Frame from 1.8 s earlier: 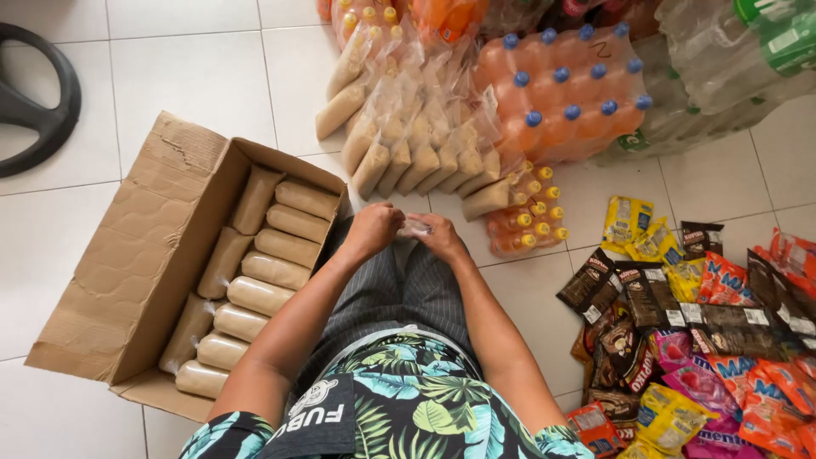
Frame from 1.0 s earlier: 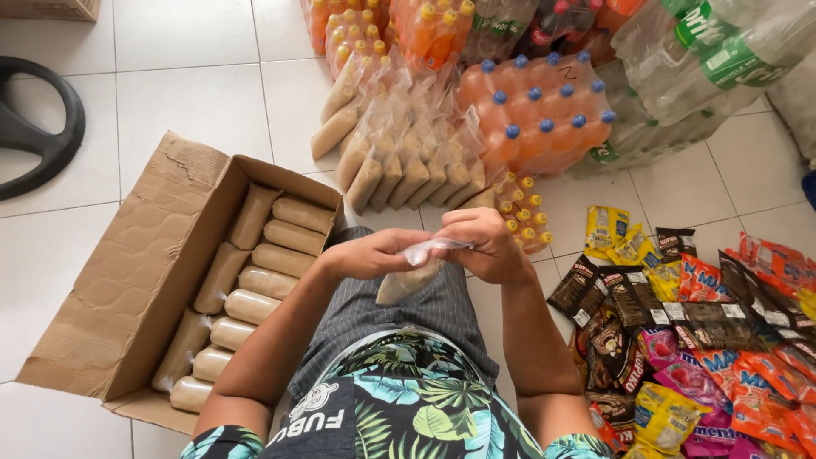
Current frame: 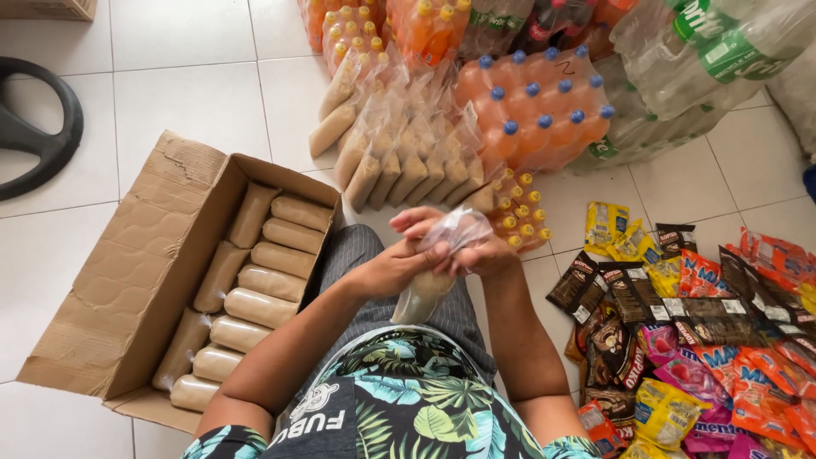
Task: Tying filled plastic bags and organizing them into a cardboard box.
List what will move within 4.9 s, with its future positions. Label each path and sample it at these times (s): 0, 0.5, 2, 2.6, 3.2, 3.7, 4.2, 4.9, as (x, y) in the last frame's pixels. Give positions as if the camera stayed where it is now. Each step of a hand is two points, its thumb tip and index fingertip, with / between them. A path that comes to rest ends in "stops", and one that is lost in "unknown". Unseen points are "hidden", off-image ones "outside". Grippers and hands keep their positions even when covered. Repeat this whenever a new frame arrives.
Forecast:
clear plastic bag of brown sugar: (426, 283) (422, 296) (402, 265) (429, 272) (414, 267) (401, 233) (403, 235) (401, 243)
left hand: (441, 244)/(441, 268) (437, 238)/(444, 270) (395, 199)/(402, 215) (435, 268)/(442, 275) (398, 210)/(405, 237) (374, 183)/(384, 202) (352, 179)/(361, 188) (366, 182)/(374, 195)
right hand: (472, 256)/(419, 244) (481, 205)/(467, 243) (400, 294)/(384, 278) (434, 243)/(437, 266) (454, 221)/(411, 220) (442, 250)/(404, 257) (463, 259)/(426, 243) (453, 246)/(416, 246)

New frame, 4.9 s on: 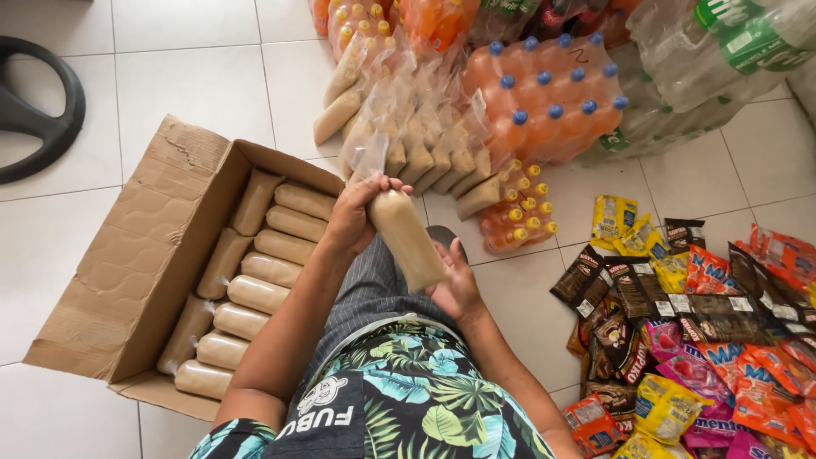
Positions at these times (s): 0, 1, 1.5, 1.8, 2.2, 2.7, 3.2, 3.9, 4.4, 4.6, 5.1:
clear plastic bag of brown sugar: (407, 237) (414, 280) (413, 283) (399, 272) (411, 274) (407, 260) (443, 282) (423, 317) (341, 267) (322, 255) (420, 304)
left hand: (373, 175)/(381, 188) (435, 228)/(429, 248) (445, 229)/(457, 245) (440, 230)/(447, 238) (439, 222)/(446, 241) (435, 229)/(440, 232) (440, 250)/(470, 260) (457, 259)/(449, 297) (442, 265)/(450, 255) (433, 258)/(430, 253) (446, 266)/(455, 273)
right hand: (458, 242)/(421, 241) (471, 194)/(448, 209) (495, 168)/(457, 182) (460, 232)/(446, 222) (470, 217)/(457, 220) (443, 227)/(428, 212) (462, 247)/(463, 232) (491, 251)/(489, 243) (457, 229)/(444, 212) (447, 251)/(435, 238) (445, 264)/(433, 249)

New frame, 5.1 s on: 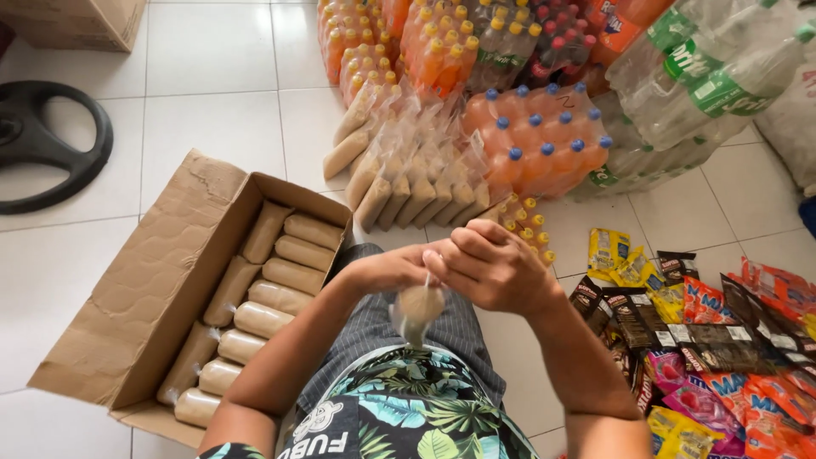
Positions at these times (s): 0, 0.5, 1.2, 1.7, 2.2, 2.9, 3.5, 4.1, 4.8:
clear plastic bag of brown sugar: (418, 309) (450, 302) (415, 263) (408, 271) (403, 277) (406, 275) (405, 276) (403, 272) (403, 269)
left hand: (442, 275)/(451, 282) (463, 282)/(482, 279) (429, 257)/(405, 248) (408, 257)/(406, 263) (401, 289)/(399, 287) (410, 290)/(395, 286) (405, 273)/(399, 275) (402, 267)/(401, 272) (401, 269)/(398, 263)
right hand: (441, 268)/(429, 253) (498, 236)/(498, 231) (420, 247)/(417, 248) (418, 263)/(416, 260) (409, 282)/(407, 281) (415, 286)/(407, 276) (407, 269)/(405, 263) (405, 259)/(405, 252) (407, 260)/(406, 256)

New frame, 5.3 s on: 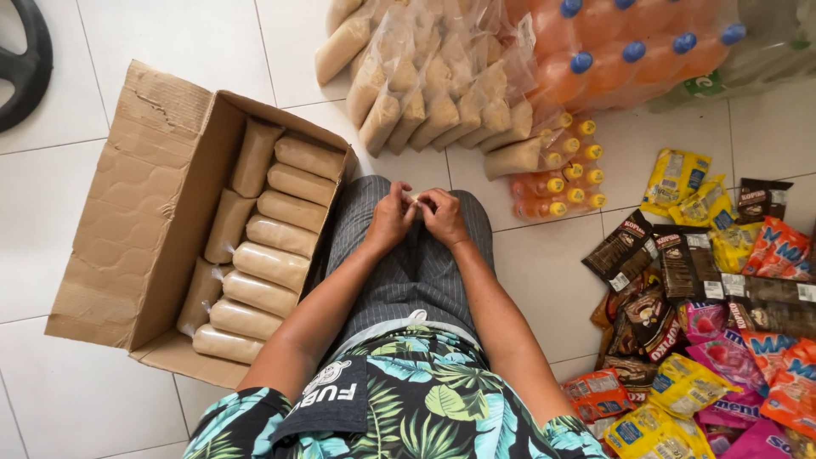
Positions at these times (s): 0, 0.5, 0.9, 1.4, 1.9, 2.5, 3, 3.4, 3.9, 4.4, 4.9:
clear plastic bag of brown sugar: (416, 208) (414, 206) (414, 205) (416, 209) (418, 214) (417, 204) (440, 258) (414, 296) (317, 355) (188, 228) (218, 210)
left hand: (414, 204)/(406, 187) (416, 201)/(417, 198) (413, 205)/(412, 205) (414, 207)/(404, 212) (419, 207)/(413, 207) (418, 205)/(417, 207) (433, 261)/(426, 208) (415, 267)/(415, 233) (351, 288)/(346, 249) (186, 193)/(190, 175) (223, 187)/(222, 187)
right hand: (420, 202)/(420, 197) (422, 202)/(420, 197) (417, 208)/(418, 202) (423, 206)/(414, 200) (422, 209)/(416, 202) (418, 210)/(412, 199) (446, 203)/(442, 192) (437, 284)/(422, 248) (382, 322)/(370, 279) (282, 227)/(277, 212) (283, 214)/(280, 193)

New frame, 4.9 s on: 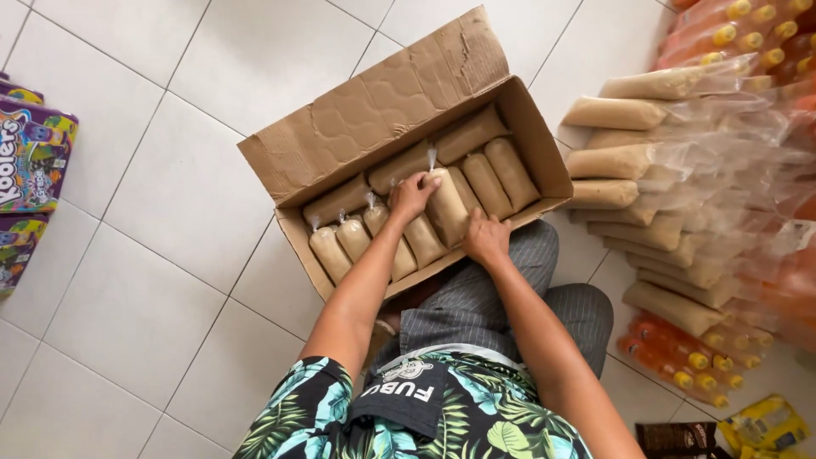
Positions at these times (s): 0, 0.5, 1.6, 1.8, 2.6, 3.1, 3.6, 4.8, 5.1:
clear plastic bag of brown sugar: (446, 205) (439, 206) (444, 214) (439, 225) (479, 261) stops
clear plastic bag of brown sugar: (671, 309) (671, 309) (671, 309) (671, 309) (671, 309) (675, 309) (653, 297) (593, 284) (589, 287)
left hand: (441, 179)/(429, 174) (433, 182)/(416, 167) (459, 220)/(438, 174) (449, 217)/(444, 183) outside outside/(670, 407) (657, 335)/(653, 314) (632, 312)/(631, 310) (633, 317)/(631, 311)
right hand: (463, 234)/(473, 216) (454, 237)/(463, 224) (447, 247)/(464, 239) (438, 251)/(455, 250) (725, 368)/(760, 377) (736, 363)/(736, 362) (734, 356)/(731, 353) (659, 333)/(662, 331) (627, 335)/(679, 308)

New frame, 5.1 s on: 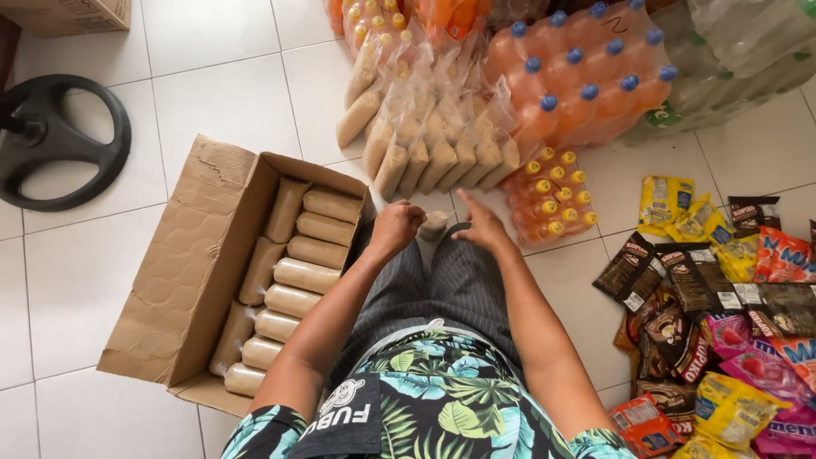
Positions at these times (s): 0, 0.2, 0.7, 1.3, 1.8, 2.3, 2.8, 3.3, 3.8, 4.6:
clear plastic bag of brown sugar: (432, 227) (430, 222) (436, 220) (454, 308) (452, 297) (440, 287) (439, 307) (455, 278) (478, 292) (466, 267)
left hand: (424, 217)/(423, 215) (427, 221)/(426, 219) (453, 246)/(449, 193) (497, 285)/(497, 317) (460, 247)/(456, 277) (448, 224)/(448, 249) (452, 257)/(450, 278) (459, 241)/(501, 271) (487, 271)/(495, 316) (476, 268)/(494, 290)
right hand: (453, 232)/(460, 188) (430, 234)/(430, 208) (440, 227)/(442, 225) (510, 235)/(518, 224) (487, 228)/(467, 208) (447, 340)/(407, 317) (493, 254)/(439, 233) (499, 226)/(492, 276) (515, 190)/(504, 254) (488, 226)/(487, 264)

